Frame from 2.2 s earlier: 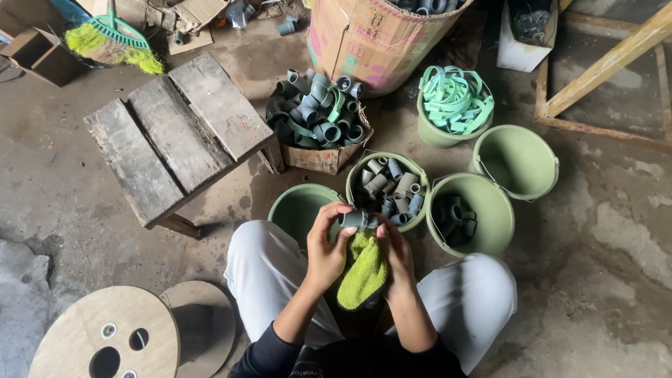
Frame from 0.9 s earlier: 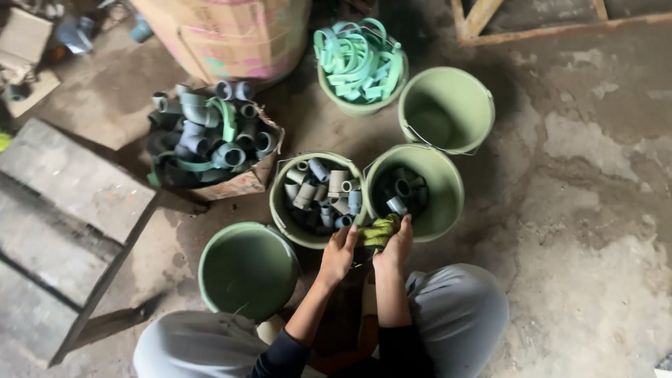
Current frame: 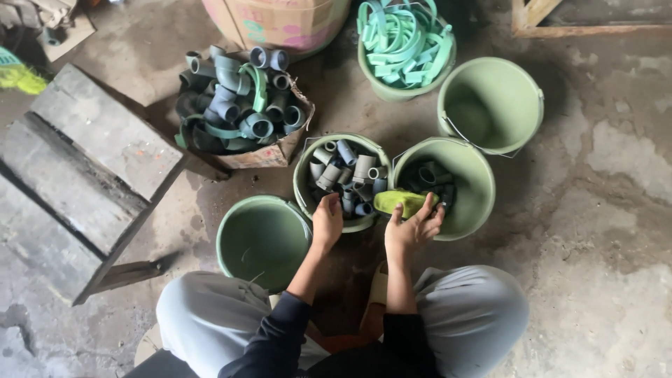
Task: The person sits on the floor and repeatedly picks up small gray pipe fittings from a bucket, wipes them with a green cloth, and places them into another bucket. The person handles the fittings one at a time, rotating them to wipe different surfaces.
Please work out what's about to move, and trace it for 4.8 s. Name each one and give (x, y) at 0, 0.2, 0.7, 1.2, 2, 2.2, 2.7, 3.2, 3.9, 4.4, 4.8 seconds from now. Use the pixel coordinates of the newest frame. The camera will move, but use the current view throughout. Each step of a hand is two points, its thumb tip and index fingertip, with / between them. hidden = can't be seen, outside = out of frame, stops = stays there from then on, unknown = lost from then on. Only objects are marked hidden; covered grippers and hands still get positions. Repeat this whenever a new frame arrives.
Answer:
lime green and dark gray cloth: (403, 203) (412, 204) (420, 200) stops
gray pipe fitting: hidden hidden (342, 205) (277, 230) (260, 235) (257, 235) (264, 233) (262, 239) (279, 234) stops
left hand: (339, 204)/(338, 195) (338, 207)/(338, 199) (337, 209)/(341, 198) (267, 234)/(267, 226) (265, 230)/(252, 227) (257, 229)/(252, 226) (252, 229)/(263, 226) (259, 228)/(262, 225) (273, 232)/(272, 236) (273, 233)/(276, 238) (270, 230)/(272, 234)
right hand: (399, 207)/(433, 193) (375, 205)/(375, 191) (340, 204)/(344, 202) (282, 228)/(287, 225) (270, 244)/(273, 243) (280, 238)/(289, 238) (289, 222)/(291, 222) (255, 248)/(245, 240) (273, 241)/(277, 224) (272, 236)/(275, 231) (275, 234)/(278, 227)

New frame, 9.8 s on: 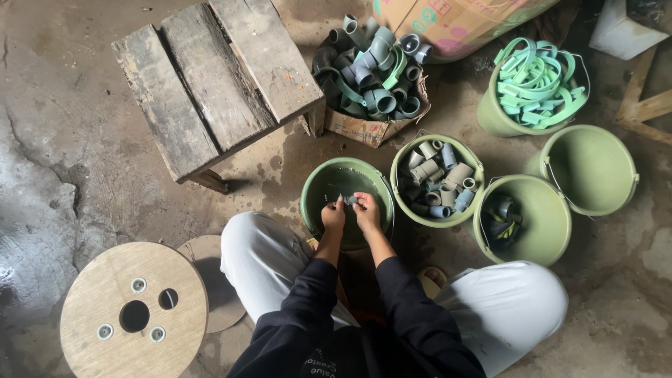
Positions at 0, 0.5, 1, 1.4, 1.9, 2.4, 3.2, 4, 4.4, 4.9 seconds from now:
left hand: (342, 195)/(340, 203) (338, 193)/(337, 200) (343, 195)/(341, 202) (342, 198)/(341, 205) (343, 200)/(341, 205) (343, 198)/(341, 203) (337, 196)/(332, 198) (347, 198)/(340, 191) (347, 197)/(340, 189) (343, 194)/(335, 188)
right hand: (353, 202)/(355, 194) (350, 201)/(355, 197) (352, 199)/(355, 193) (352, 202)/(354, 193) (351, 205)/(351, 191) (352, 202)/(355, 192) (364, 200)/(358, 201) (364, 187)/(355, 191) (361, 195)/(357, 198) (349, 184)/(344, 179)

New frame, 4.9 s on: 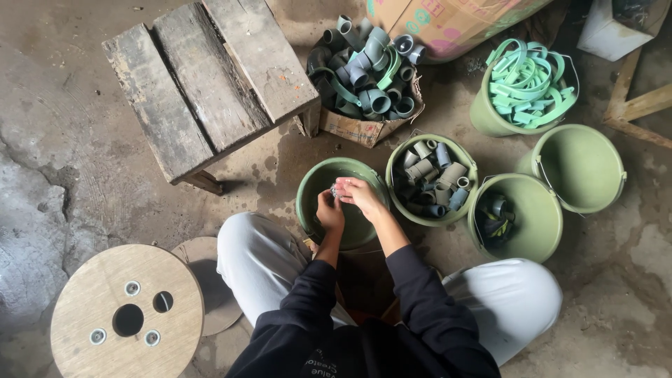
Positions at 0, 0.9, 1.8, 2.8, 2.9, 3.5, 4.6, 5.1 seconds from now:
gray pipe fitting: (335, 192) (345, 203) (345, 204) (349, 203) (348, 203) (349, 202) (345, 205) (348, 185)
left hand: (337, 194)/(329, 189) (346, 194)/(340, 204) (342, 198)/(338, 200) (340, 195)/(338, 192) (339, 196)/(336, 192) (339, 198)/(338, 195) (339, 193)/(334, 194) (352, 189)/(343, 175)
right hand: (343, 184)/(337, 179) (354, 206)/(352, 206) (353, 206)/(350, 201) (357, 204)/(353, 198) (356, 206)/(353, 202) (353, 203)/(348, 196) (356, 204)/(351, 203) (347, 195)/(354, 182)

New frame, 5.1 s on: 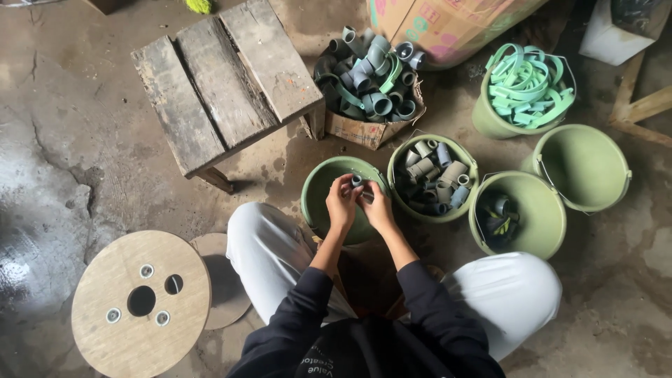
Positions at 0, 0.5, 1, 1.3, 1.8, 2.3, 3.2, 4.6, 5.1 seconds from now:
lime green and dark gray cloth: (500, 223) (500, 223) (500, 223) (500, 223) (500, 223) (500, 223) (470, 234) (415, 212) (411, 233)
gray pipe fitting: (356, 184) (361, 190) (373, 188) (362, 195) (377, 194) (483, 203) (460, 215) (401, 197) (403, 201)
left hand: (360, 187)/(351, 174) (365, 196)/(360, 182) (361, 193)/(363, 184) (349, 203)/(353, 185) (382, 199)/(377, 184) (488, 203)/(481, 200) (468, 214)/(458, 213) (400, 199)/(392, 173) (396, 202)/(394, 177)
right hand: (355, 194)/(362, 181) (363, 197)/(366, 185) (371, 187)/(371, 180) (361, 205)/(371, 191) (383, 216)/(385, 192) (504, 215)/(510, 214) (449, 232)/(464, 234) (425, 208)/(429, 206) (442, 210)/(448, 199)

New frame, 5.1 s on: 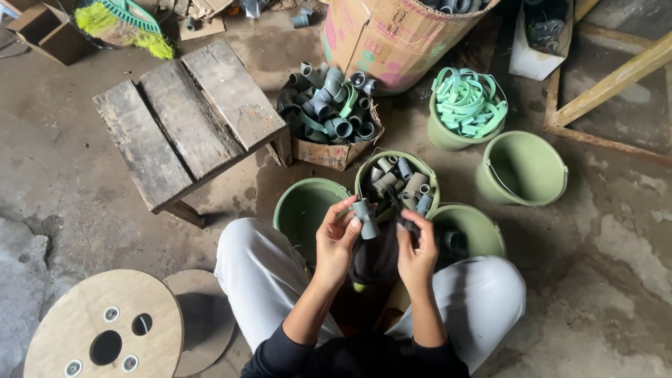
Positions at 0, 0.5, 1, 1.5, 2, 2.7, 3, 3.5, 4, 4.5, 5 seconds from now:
lime green and dark gray cloth: (377, 249) (381, 221) (382, 222) (381, 222) (384, 218) (386, 222) (383, 228) (391, 233) (389, 229) (384, 234) (382, 231)
left hand: (358, 220)/(354, 197) (368, 220)/(358, 194) (357, 218)/(354, 195) (367, 225)/(355, 196) (367, 224)/(362, 197) (367, 227)/(360, 201) (367, 224)/(361, 198) (370, 234)/(365, 209) (378, 232)/(364, 200) (363, 220)/(367, 202) (366, 219)/(365, 203)
right hand: (403, 223)/(407, 212) (374, 233)/(375, 229) (387, 217)/(389, 210) (373, 224)/(375, 213) (384, 220)/(382, 208) (382, 223)/(381, 212) (375, 233)/(373, 223) (389, 233)/(387, 225) (384, 228)/(384, 219) (383, 232)/(384, 223) (385, 226)/(387, 215)

